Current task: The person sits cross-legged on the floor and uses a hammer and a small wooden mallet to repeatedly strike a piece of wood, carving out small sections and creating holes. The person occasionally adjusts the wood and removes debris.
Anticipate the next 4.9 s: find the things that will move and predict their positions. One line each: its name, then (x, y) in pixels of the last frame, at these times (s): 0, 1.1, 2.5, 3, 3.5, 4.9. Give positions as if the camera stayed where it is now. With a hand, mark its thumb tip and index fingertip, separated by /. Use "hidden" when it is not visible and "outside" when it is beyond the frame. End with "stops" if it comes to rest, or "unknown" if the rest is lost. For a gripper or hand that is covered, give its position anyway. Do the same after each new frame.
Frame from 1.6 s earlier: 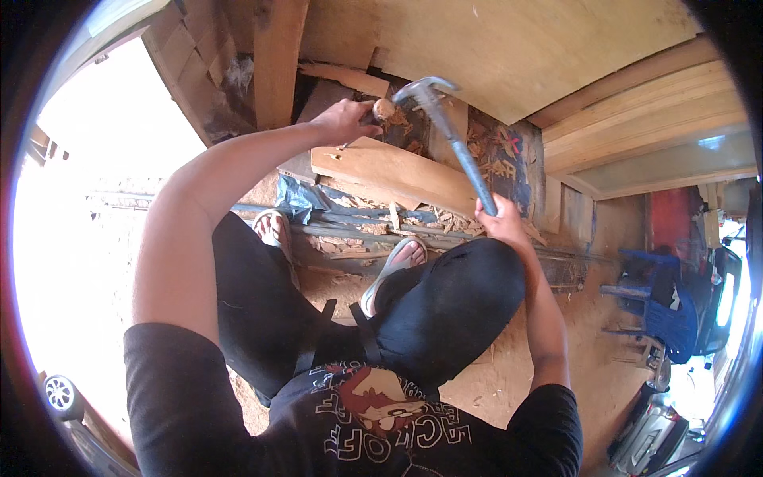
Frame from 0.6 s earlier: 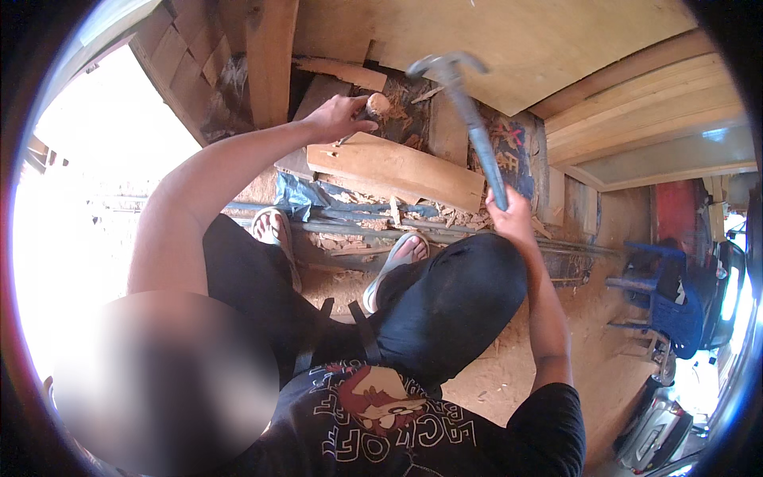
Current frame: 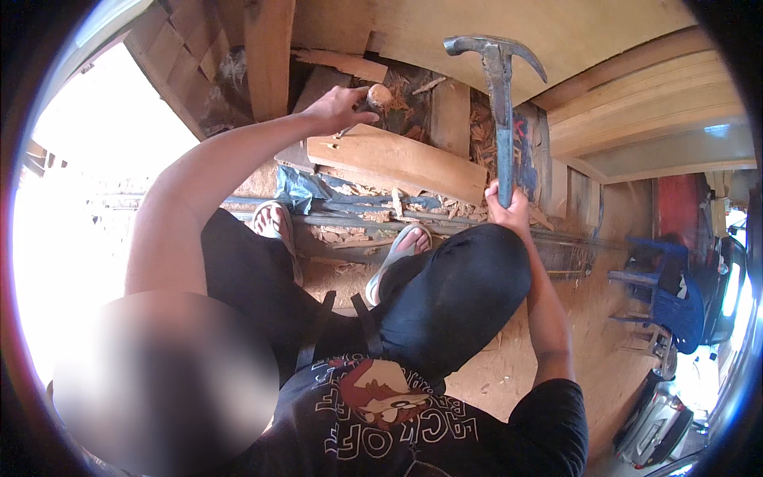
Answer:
claw hammer with blue handle: (503, 113) (437, 129) (460, 157) stops
wooden-handled chisel: (366, 105) (363, 107) (364, 111) (364, 111) (357, 123) (456, 174)
wooden plank with chiseled holes: (399, 160) (399, 160) (399, 161) (397, 160) (393, 160) (386, 151)
left hand: (378, 119)/(373, 95) (372, 120)/(364, 102) (315, 132)/(316, 111) (323, 169)/(331, 113) (323, 167)/(339, 119) (320, 168)/(339, 130)
right hand: (486, 192)/(486, 191) (475, 199)/(478, 197) (477, 200)/(487, 193) (487, 145)/(490, 117) (376, 124)/(377, 117) (459, 195)/(463, 170)

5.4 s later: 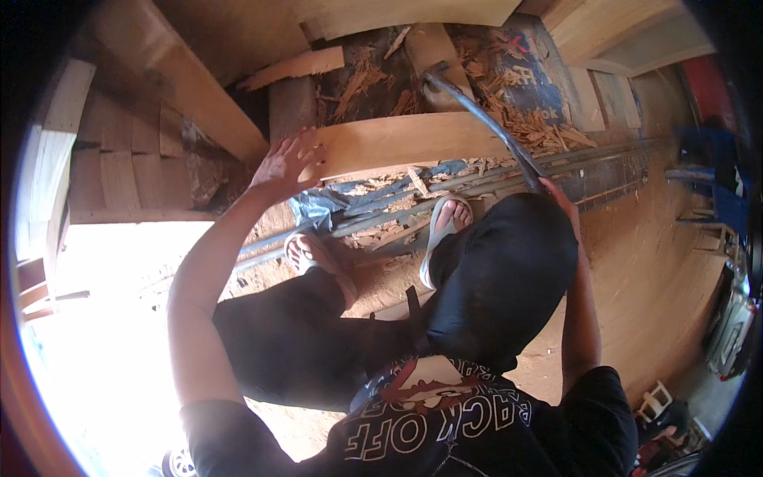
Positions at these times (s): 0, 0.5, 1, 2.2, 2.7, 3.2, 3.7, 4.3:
wooden-handled chisel: (531, 174) (585, 86) (395, 70) (406, 81) (399, 79) (365, 98) (330, 119) (314, 130)
left hand: (318, 180)/(322, 146) (274, 129)/(283, 117) (311, 183)/(311, 149) (329, 173)/(321, 152) (328, 176)/(318, 147) (263, 83)/(253, 69) (262, 136)/(259, 125) (259, 139)/(255, 129)
right hand: (538, 202)/(542, 173) (582, 118)/(597, 83) (410, 61)/(410, 54) (423, 82)/(422, 79) (419, 78)/(414, 72) (374, 102)/(371, 83) (336, 125)/(327, 100) (323, 132)/(310, 112)

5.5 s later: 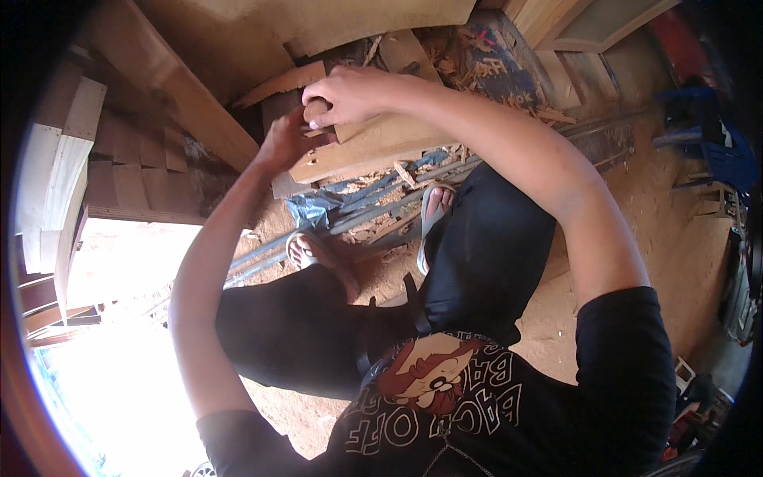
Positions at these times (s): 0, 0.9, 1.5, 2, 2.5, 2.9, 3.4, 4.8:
claw hammer with blue handle: hidden (443, 97) (444, 81) (452, 67) (414, 61) (497, 41) (652, 124) (364, 16)
wooden-handled chisel: (315, 117) (311, 112) (337, 114) (329, 104) (331, 106) (330, 99) (331, 94) (311, 103)
left hand: (334, 136)/(320, 114) (331, 118)/(318, 104) (347, 121)/(336, 100) (339, 111)/(330, 99) (343, 114)/(331, 97) (342, 109)/(332, 93) (342, 106)/(334, 93) (328, 103)/(320, 99)
right hand: (316, 126)/(305, 100) (477, 141)/(477, 115) (480, 143)/(486, 142) (498, 135)/(504, 125) (492, 115)/(497, 103) (531, 124)/(537, 116) (628, 209)/(637, 206) (393, 57)/(403, 57)

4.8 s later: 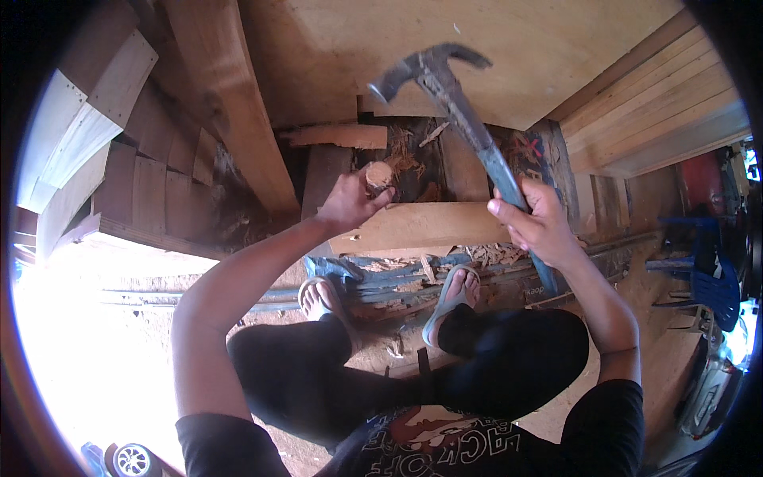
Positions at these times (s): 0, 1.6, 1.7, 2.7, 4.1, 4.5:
claw hammer with blue handle: (479, 141) (466, 195) (462, 193) (518, 155) (466, 181) (477, 181)
wooden-handled chisel: (374, 182) (388, 201) (388, 200) (388, 196) stops
left hand: (392, 191)/(383, 181) (408, 193)/(401, 191) (408, 194)/(401, 192) (410, 191)/(402, 188) stops
right hand: (491, 203)/(497, 203) (512, 233)/(510, 215) (512, 234)/(509, 218) (514, 226)/(513, 200) (514, 224)/(512, 205) (518, 225)/(518, 206)

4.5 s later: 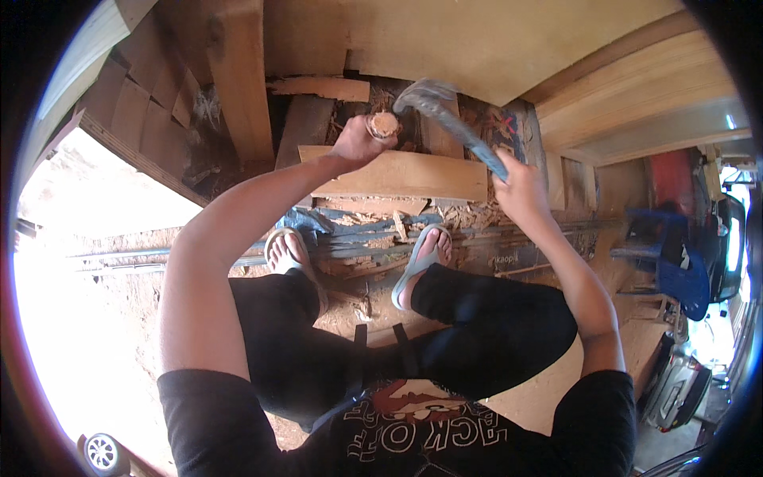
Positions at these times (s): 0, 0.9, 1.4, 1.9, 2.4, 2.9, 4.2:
claw hammer with blue handle: (460, 130) (484, 112) (517, 99) (464, 123) (493, 163) (471, 169) (470, 161)
wooden plank with chiseled holes: (397, 174) (397, 174) (397, 174) (397, 174) (411, 166) stops
left hand: (393, 135)/(385, 133) (397, 137)/(389, 132) (398, 136)/(388, 132) (398, 135)/(387, 131) (349, 189)/(351, 128) (315, 40)/(320, 31) (197, 130)/(207, 88)
right hand: (499, 174)/(499, 156) (503, 169)/(503, 153) (504, 161)/(505, 146) (494, 172)/(493, 151) (486, 174)/(486, 172) (463, 173)/(466, 173) (469, 173)/(476, 161)

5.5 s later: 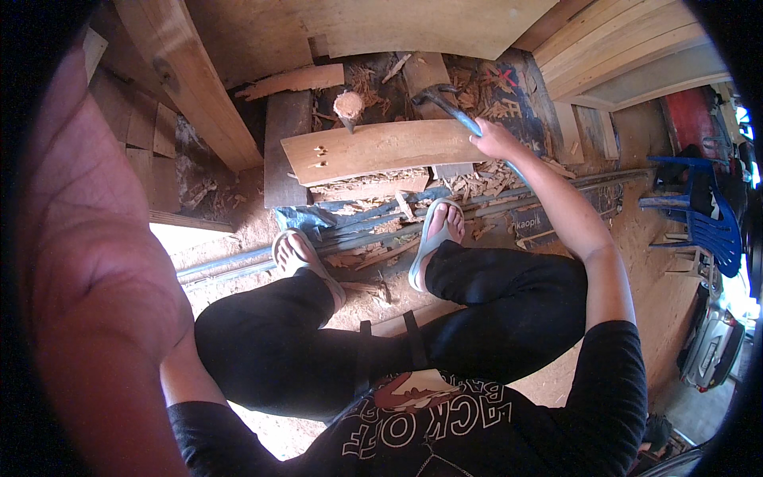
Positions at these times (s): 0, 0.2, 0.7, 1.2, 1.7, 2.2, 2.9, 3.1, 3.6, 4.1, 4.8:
claw hammer with blue handle: (470, 124) (470, 123) (477, 135) (471, 132) (470, 132) (470, 131) (471, 129) (470, 128) (448, 110) (474, 129) (482, 85)
left hand: (127, 206)/(120, 171) (129, 201)/(122, 165) (148, 53)/(152, 28) (316, 186)/(316, 128) (267, 164)/(253, 154) (279, 188)/(277, 189) (263, 178)/(260, 176) (278, 144)/(273, 138) (372, 114)/(367, 105) (376, 114)/(365, 107) (368, 121)/(351, 96)
right hand: (471, 138)/(478, 121) (472, 138)/(478, 120) (466, 139)/(470, 140) (463, 138)/(466, 137) (464, 139)/(466, 136) (464, 139)/(466, 136) (467, 139)/(468, 136) (466, 138)/(468, 137) (471, 137)/(471, 127) (466, 137)/(470, 137) (496, 148)/(497, 139)

